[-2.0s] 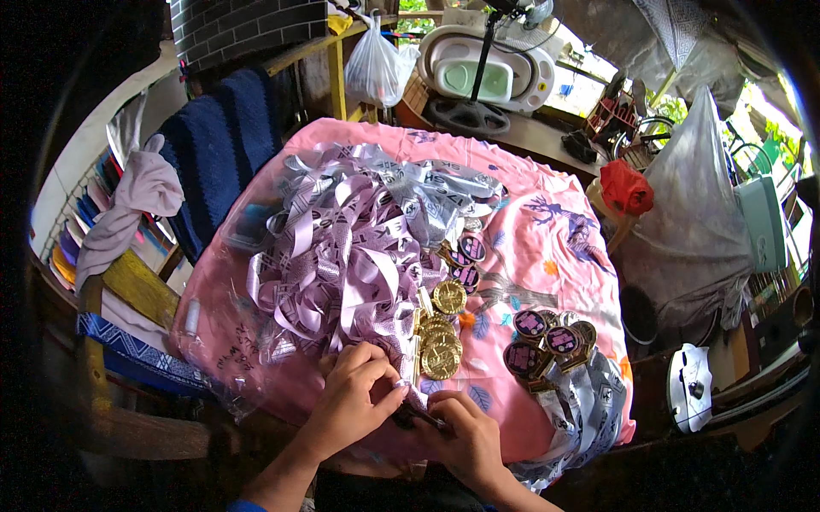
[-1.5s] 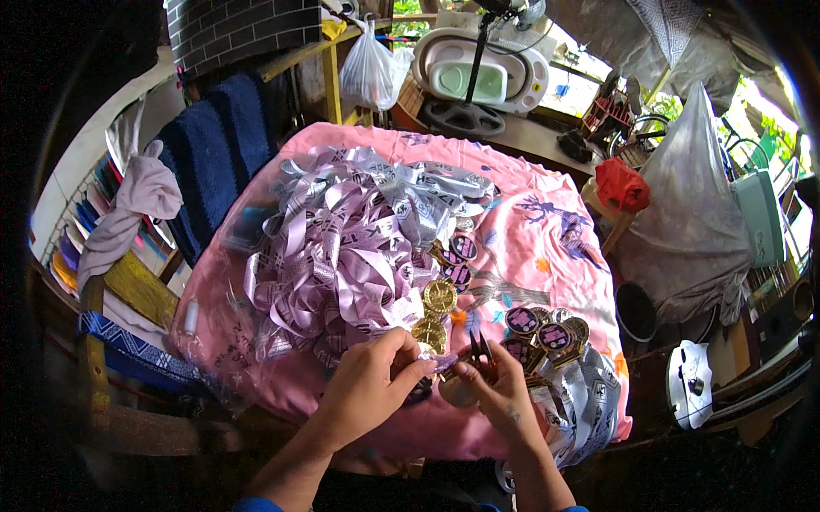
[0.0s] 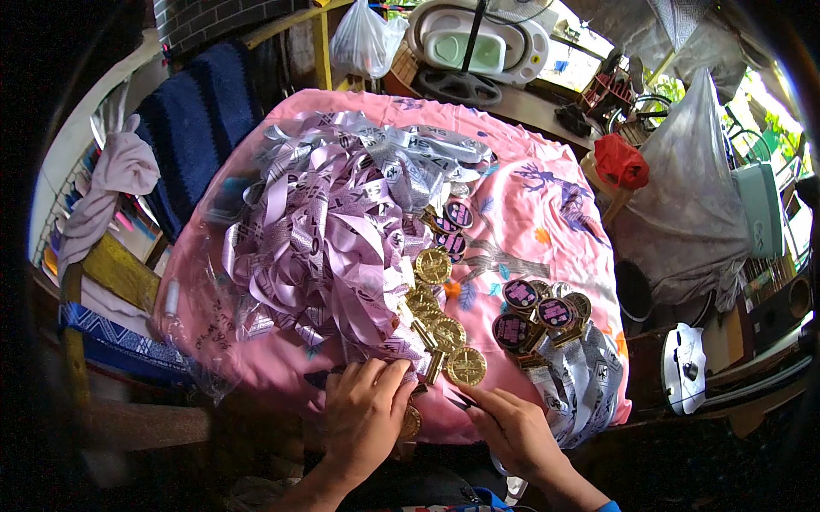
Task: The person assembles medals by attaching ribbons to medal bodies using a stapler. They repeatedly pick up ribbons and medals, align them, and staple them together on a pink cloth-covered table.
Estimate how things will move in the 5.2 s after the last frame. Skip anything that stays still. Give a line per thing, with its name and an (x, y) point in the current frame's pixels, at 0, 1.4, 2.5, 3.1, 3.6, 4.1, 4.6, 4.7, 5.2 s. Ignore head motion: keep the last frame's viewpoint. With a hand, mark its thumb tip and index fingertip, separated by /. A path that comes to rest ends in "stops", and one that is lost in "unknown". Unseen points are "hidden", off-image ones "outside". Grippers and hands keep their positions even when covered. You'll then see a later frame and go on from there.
small black-bladed thread snips: (463, 401) (411, 383) hidden hidden hidden (443, 350) hidden hidden hidden
bunch of gold medals with lilac ribbons: (442, 384) (419, 390) (411, 391) (403, 389) (404, 388) (418, 380) stops
left hand: (413, 388)/(405, 368) (395, 393)/(407, 361) (393, 368)/(386, 353) (392, 368)/(384, 342) (391, 369)/(384, 342) (377, 372)/(389, 343) (376, 376)/(382, 355) stops
right hand: (471, 416)/(467, 388) (437, 400)/(417, 380) (449, 385)/(426, 362) (437, 378)/(405, 361) (434, 379)/(403, 364) (434, 367)/(437, 342) (415, 351)/(423, 340) stops

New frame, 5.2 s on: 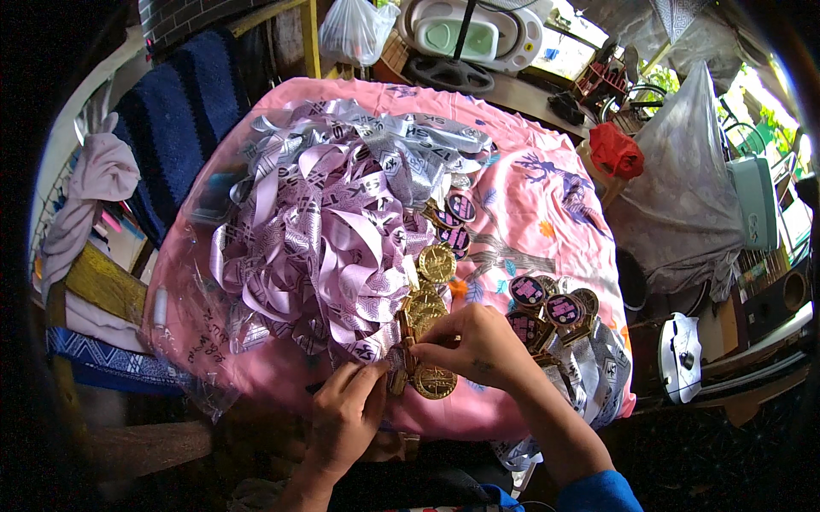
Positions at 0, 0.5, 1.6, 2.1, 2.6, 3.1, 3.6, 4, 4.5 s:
small black-bladed thread snips: hidden (428, 402) (509, 403) (520, 430) (573, 367) (611, 309) (590, 294) (572, 281) hidden
bunch of gold medals with lilac ribbons: (427, 381) (413, 380) (474, 444) (479, 452) hidden (604, 339) (537, 313) (534, 287) (533, 283)
bunch of gold medals with lilac ribbons: (427, 307) (427, 307) (427, 307) (427, 307) (427, 307) (427, 307) (427, 307) (427, 307) (407, 329)
left hand: (380, 382)/(384, 366) (395, 383)/(390, 381) (463, 460)/(514, 396) (471, 450)/(506, 382) outside/(564, 501) (530, 511)/(540, 476) (307, 358)/(315, 351) (314, 380)/(316, 348) (369, 344)/(371, 334)
right hand: (422, 352)/(428, 344) (401, 432)/(417, 371) (493, 421)/(457, 409) (488, 465)/(452, 426) unknown

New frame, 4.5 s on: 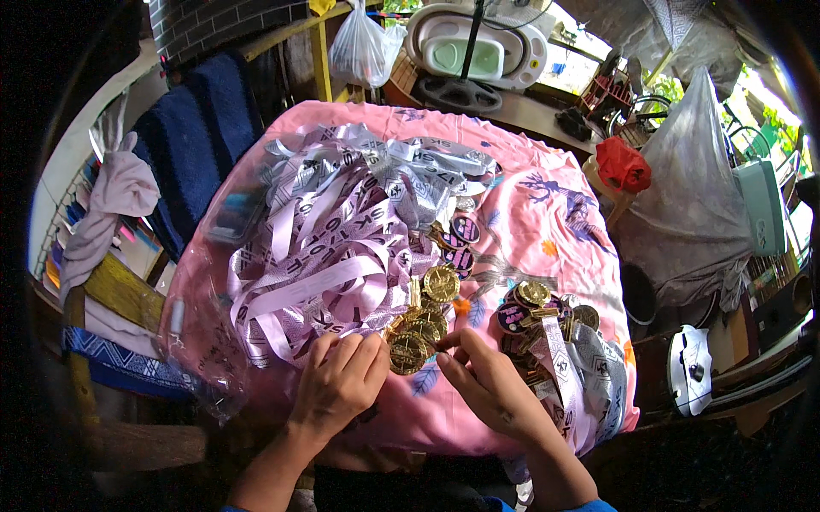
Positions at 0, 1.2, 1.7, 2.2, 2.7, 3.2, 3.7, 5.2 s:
bunch of gold medals with lilac ribbons: (411, 344) (424, 361) stops
left hand: (376, 357)/(378, 348) (396, 407)/(400, 389) (393, 351)/(362, 325) (377, 357)/(350, 319) (378, 359)/(351, 318) (385, 356)/(352, 314) (385, 335)/(347, 308) (387, 320)/(384, 309)
right hand: (443, 358)/(446, 346) (436, 383)/(438, 380) (422, 347)/(429, 355) (416, 350)/(418, 358) (407, 349)/(407, 365) (423, 346)/(425, 355) (421, 330)/(438, 342) (419, 304)/(438, 314)

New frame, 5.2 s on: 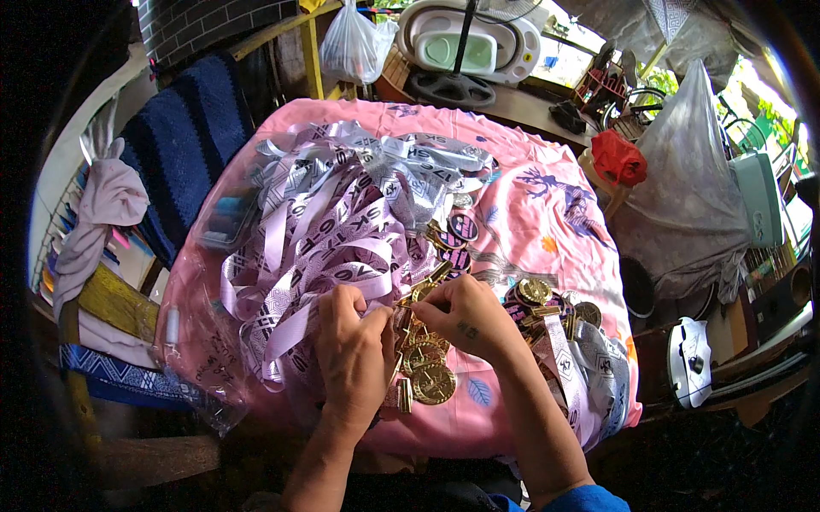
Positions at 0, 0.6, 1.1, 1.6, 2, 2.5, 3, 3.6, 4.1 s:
small black-bladed thread snips: hidden (410, 372) hidden hidden hidden (570, 286) (547, 284) (567, 280) hidden
bunch of gold medals with lilac ribbons: (427, 366) (414, 356) (438, 381) (522, 438) (767, 444) (556, 308) (534, 297) (547, 297) (547, 297)
gold medal with lilac ribbon: (429, 310) (429, 310) (429, 310) (429, 310) (429, 310) (429, 310) (424, 320) (455, 374) (422, 426)
bundle of silver-ribboned medals: (432, 166) (432, 166) (432, 166) (432, 166) (432, 166) (432, 166) (432, 166) (432, 166) (429, 192)
left hand: (386, 323)/(383, 312) (368, 394)/(392, 325) (397, 400)/(404, 385) (522, 477)/(528, 472) outside (486, 387)/(464, 379) (406, 282)/(391, 289) (426, 384)/(413, 394) (373, 409)/(364, 415)
right hand: (418, 305)/(438, 315) (416, 390)/(435, 357) (478, 394)/(489, 380) (557, 402)/(505, 404) (770, 430)/(774, 404) (565, 299)/(574, 278) (533, 316)/(553, 287) (559, 287)/(580, 279) (421, 273)/(444, 234)

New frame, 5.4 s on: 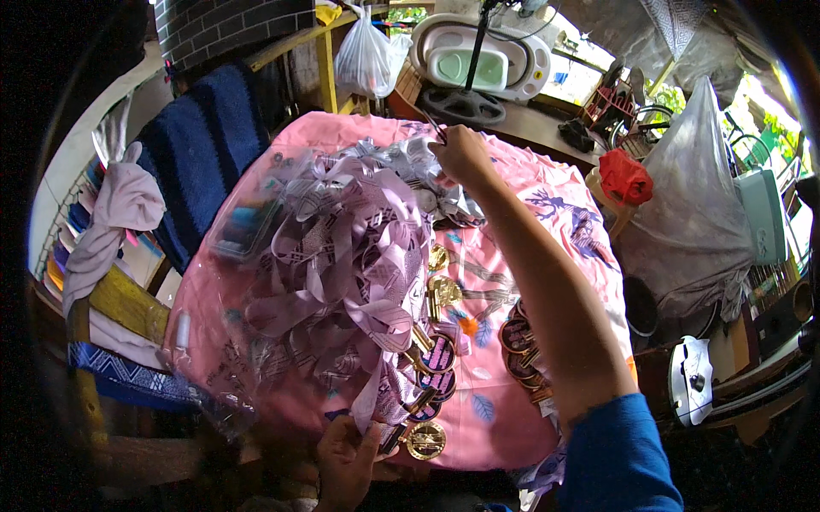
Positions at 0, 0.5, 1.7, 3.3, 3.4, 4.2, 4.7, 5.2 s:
small black-bladed thread snips: (437, 131) hidden (414, 408) (462, 317) (461, 315) (464, 314) (492, 333) (472, 304)
bundle of silver-ribboned medals: (429, 173) (460, 185) stops
purple-faced medal with lilac ribbon: (439, 351) (439, 351) (439, 351) (460, 339) (459, 338) (450, 342) (456, 365) (447, 342)
left hand: (374, 428)/(369, 424) (374, 423)/(370, 423) (393, 415)/(363, 397) (405, 370)/(414, 351) (409, 368)/(418, 350) (416, 350)/(422, 342) (415, 384)/(421, 372) (420, 368)/(426, 348)
right hand: (429, 139)/(438, 144) (438, 432)/(413, 402) (447, 411)/(425, 392) (444, 351)/(474, 324) (446, 350)/(475, 324) (453, 323)/(461, 317) (476, 354)/(472, 354) (463, 317)/(458, 313)

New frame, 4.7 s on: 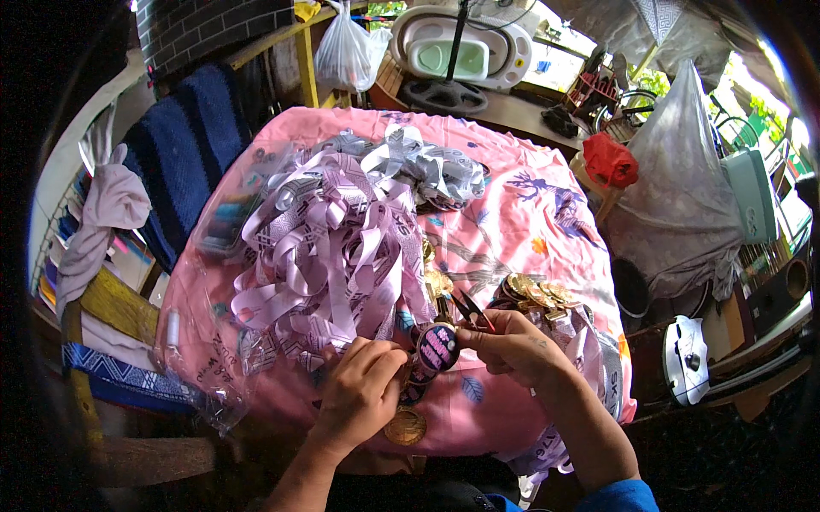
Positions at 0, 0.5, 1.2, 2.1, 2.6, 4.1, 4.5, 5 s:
small black-bladed thread snips: (473, 314) (449, 285) (413, 347) (432, 320) (443, 305) (398, 334) (447, 303) (438, 328)
purple-faced medal with lilac ribbon: (437, 347) (426, 324) (430, 329) (430, 327) (433, 333) hidden (420, 336) (417, 351)
left hand: (399, 370)/(403, 356) (403, 353)/(407, 332) (397, 361)/(387, 348) (393, 358)/(389, 347) (430, 332)/(406, 317) (380, 348)/(371, 352) (376, 360)/(367, 345) (400, 352)/(406, 330)
right hand: (458, 335)/(454, 336) (442, 298)/(436, 295) (446, 362)/(421, 336) (438, 355)/(413, 335) (452, 321)/(466, 304) (427, 343)/(407, 323) (436, 325)/(446, 304) (442, 338)/(456, 329)

